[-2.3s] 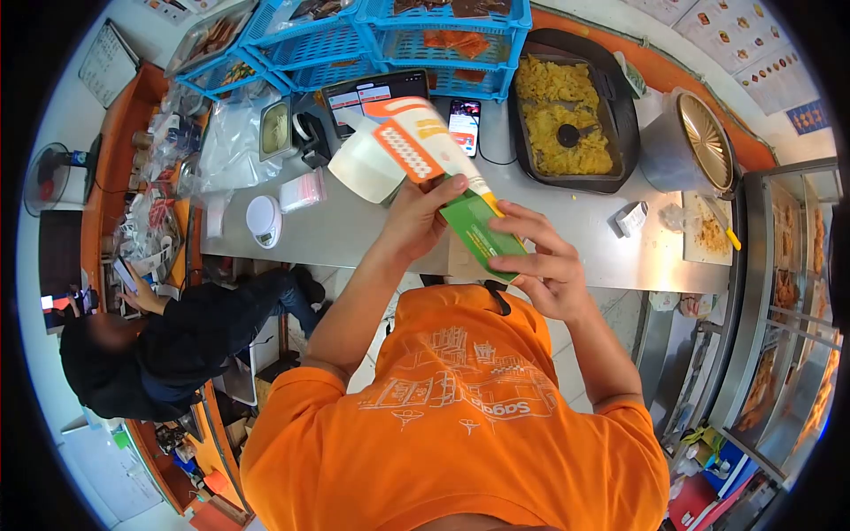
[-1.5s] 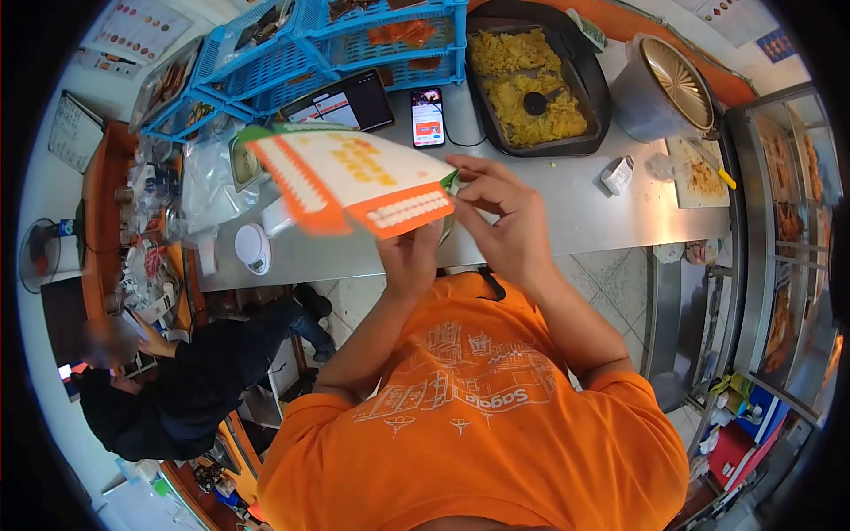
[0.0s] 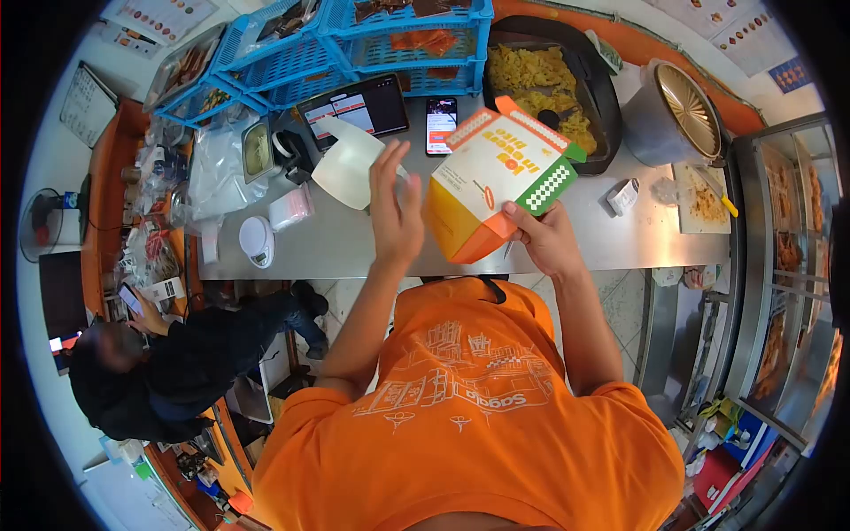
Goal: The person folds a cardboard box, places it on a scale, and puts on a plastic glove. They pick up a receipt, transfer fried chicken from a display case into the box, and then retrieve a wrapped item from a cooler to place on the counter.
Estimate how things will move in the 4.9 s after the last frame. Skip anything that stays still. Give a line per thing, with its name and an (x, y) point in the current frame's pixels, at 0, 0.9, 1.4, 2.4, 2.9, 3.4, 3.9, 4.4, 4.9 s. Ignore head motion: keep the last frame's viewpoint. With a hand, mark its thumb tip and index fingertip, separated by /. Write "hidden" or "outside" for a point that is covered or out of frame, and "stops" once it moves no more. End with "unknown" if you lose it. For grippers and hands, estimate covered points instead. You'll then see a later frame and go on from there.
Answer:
orange, green and white cardboard food box: (494, 182) (499, 191) (440, 166) (454, 174) (463, 182) (481, 200) (474, 197) (491, 248) (497, 229)
left hand: (441, 186)/(419, 155) (456, 182)/(471, 174) (404, 171)/(423, 157) (416, 170)/(437, 159) (432, 176)/(451, 170) (450, 183)/(467, 181) (452, 201)/(443, 177) (461, 211)/(460, 204) (465, 233)/(474, 228)
right hand: (507, 205)/(501, 198) (489, 241)/(481, 235) (508, 224)/(517, 215) (500, 229)/(502, 225) (500, 239)/(501, 233) (498, 251)/(498, 238) (519, 222)/(516, 185) (508, 206)/(508, 207) (505, 238)/(501, 230)

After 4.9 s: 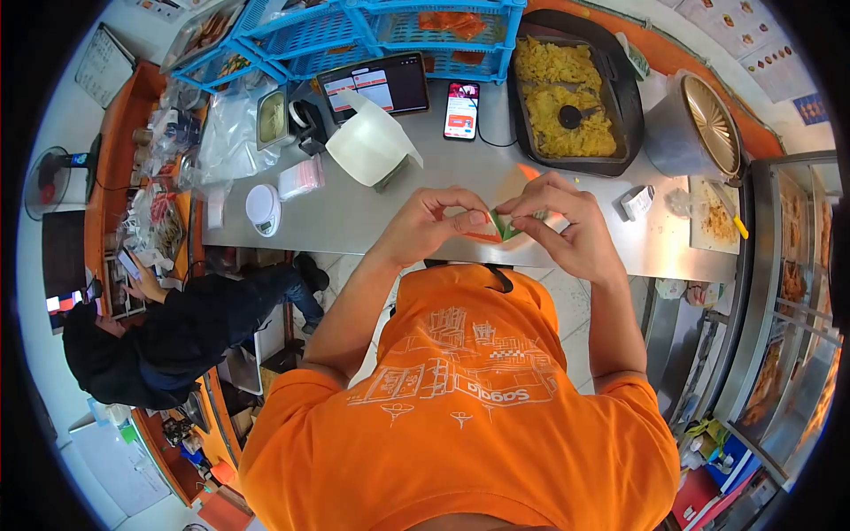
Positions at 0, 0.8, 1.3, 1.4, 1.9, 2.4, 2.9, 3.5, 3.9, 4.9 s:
orange, green and white cardboard food box: (511, 215) (513, 219) (478, 182) (472, 190) (461, 228) (467, 238) (473, 219) (475, 239) (485, 244) (468, 185)
left hand: (478, 216)/(488, 213) (477, 213)/(483, 215) (488, 186)/(477, 177) (487, 185)/(480, 177) (494, 215)/(491, 204) (492, 219)/(488, 212) (475, 209)/(478, 204) (464, 196)/(464, 185) (462, 219)/(471, 212) (655, 201)/(647, 202)
right hand: (519, 226)/(516, 216) (511, 236)/(513, 209) (515, 214)/(530, 191) (516, 215)/(526, 194) (514, 213)/(509, 204) (506, 212)/(504, 207) (483, 218)/(487, 209) (495, 203)/(503, 188) (517, 216)/(520, 203) (676, 226)/(681, 229)

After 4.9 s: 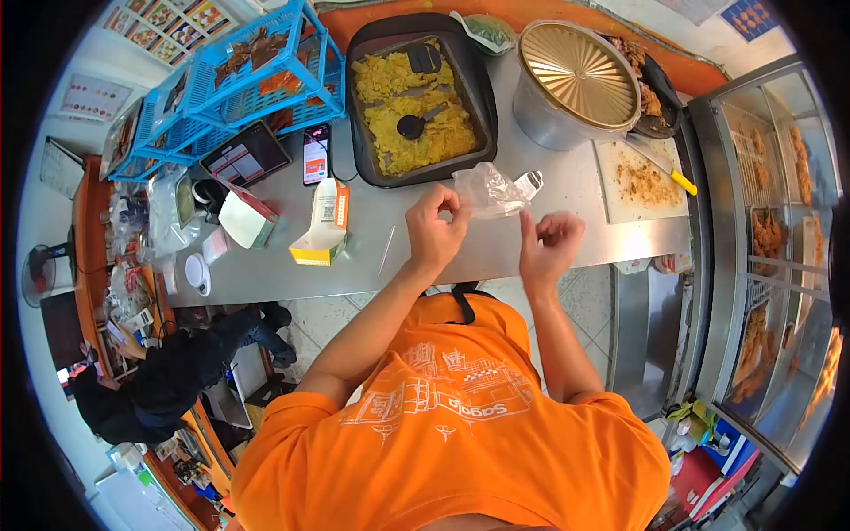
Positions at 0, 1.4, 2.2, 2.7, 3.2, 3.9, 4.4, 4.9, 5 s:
orange, green and white cardboard food box: (323, 228) (323, 228) (323, 228) (323, 228) (323, 228) (375, 282) (570, 205) (582, 173) (584, 177)
round white kitchen scale: (198, 273) (198, 273) (198, 273) (198, 273) (198, 273) (351, 282) (541, 257) (568, 215) (570, 213)
left hand: (472, 201)/(457, 206) (450, 208)/(452, 205) (386, 176)/(423, 153) (405, 273)/(421, 263) (206, 274)/(186, 266) (336, 294)/(355, 242) (538, 217)/(549, 213) (568, 184)/(543, 164) (570, 186)/(541, 165)
right hand: (516, 220)/(524, 222) (474, 109)/(426, 98) (445, 83)/(350, 71) (339, 166)/(339, 194) (255, 266)/(263, 256) (330, 326)/(323, 304) (563, 268)/(559, 258) (591, 219)/(585, 205) (601, 222)/(607, 209)

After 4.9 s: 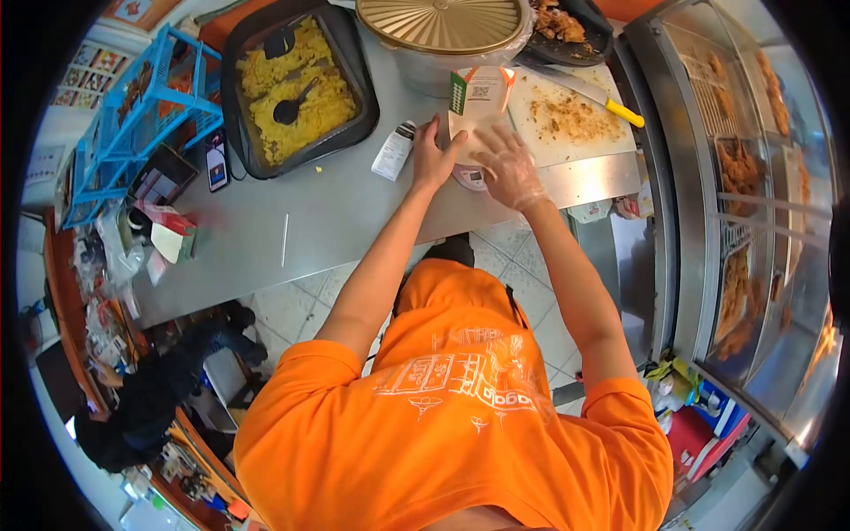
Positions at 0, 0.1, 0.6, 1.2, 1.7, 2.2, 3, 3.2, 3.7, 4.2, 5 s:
paper receipt: (393, 151) (393, 151) (393, 151) (393, 151) (393, 151) (401, 140) (664, 137) (702, 153) (733, 163) (690, 183) (684, 176)
sliding glass display case door: (770, 305) (770, 305) (770, 305) (770, 305) (770, 305) (770, 305) (773, 314) (785, 305) (795, 274) hidden hidden
left hand: (461, 132)/(434, 116) (463, 133)/(431, 117) (403, 137)/(379, 124) (447, 165)/(435, 140) (448, 158)/(443, 140) (409, 151)/(389, 125) (668, 131)/(668, 128) (707, 144)/(704, 145) (736, 150)/(739, 161) (699, 178)/(694, 183) (695, 177)/(688, 174)
right hand: (490, 167)/(479, 152) (504, 169)/(508, 152) (491, 187)/(506, 181) (486, 182)/(500, 180) (487, 183)/(498, 186) (600, 194)/(602, 196) (777, 359)/(764, 383) (784, 332)/(776, 361) (778, 326)/(775, 325) (796, 256)/(799, 247) (787, 224)/(788, 213)

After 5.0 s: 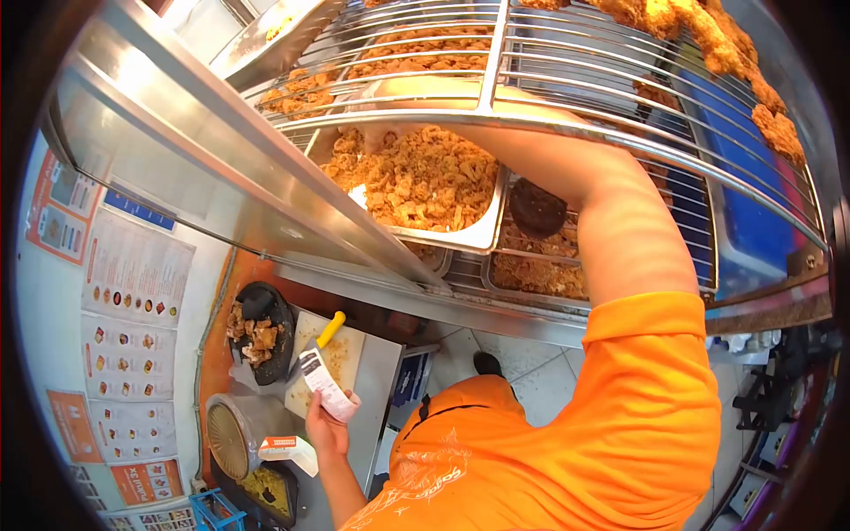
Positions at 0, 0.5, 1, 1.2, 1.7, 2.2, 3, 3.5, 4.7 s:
paper receipt: (327, 385) (341, 394) (348, 391) (346, 396) (353, 401) (351, 421) (318, 504) (318, 501) (320, 481)
handful of fried chicken pieces: hidden hidden hidden (391, 146) hidden hidden (304, 449) (311, 454) (311, 454)
left hand: (315, 393)/(324, 382) (330, 399)/(338, 389) (335, 395)/(344, 387) (334, 400)/(342, 391) (339, 408)/(349, 399) (338, 433)/(348, 423) (311, 509)/(309, 503) (315, 506)/(309, 499) (318, 481)/(316, 478)
right hand: (419, 155)/(407, 142) (417, 173)/(398, 167) (398, 172)/(374, 171) (410, 152)/(380, 154) (436, 207)/(407, 206) (465, 120)/(455, 94) (297, 460)/(294, 454) (282, 459)/(275, 448) (447, 115)/(450, 117)

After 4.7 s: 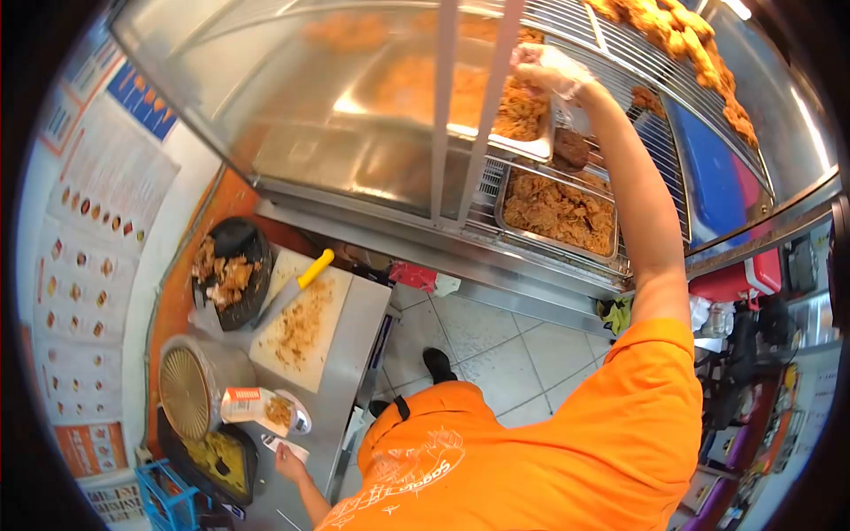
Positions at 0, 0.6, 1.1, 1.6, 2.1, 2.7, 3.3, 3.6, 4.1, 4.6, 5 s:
paper receipt: (284, 447) (291, 448) (292, 466) (288, 459) (291, 462) (279, 480) (276, 454) (283, 458) (271, 463) (284, 465) (287, 469)
handful of fried chicken pieces: hidden (500, 96) (490, 99) (480, 102) hidden hidden (268, 411) (268, 411) (268, 411) (265, 419) (272, 415)
left hand: (283, 446)/(280, 443) (290, 445)/(285, 443) (289, 462)/(285, 462) (287, 455)/(284, 454) (289, 460)/(287, 460) (278, 480)/(275, 476) (282, 457)/(273, 448) (292, 462)/(279, 453) (285, 469)/(269, 457) (296, 467)/(282, 458) (296, 471)/(286, 463)
right hand: (512, 65)/(511, 69) (507, 102)/(507, 99) (505, 70)/(505, 69) (479, 99)/(489, 97) (409, 102)/(416, 94) (467, 44)/(470, 38) (261, 412)/(263, 408) (259, 427)/(251, 420) (261, 394)/(262, 384) (260, 425)/(253, 416) (263, 417)/(257, 412)

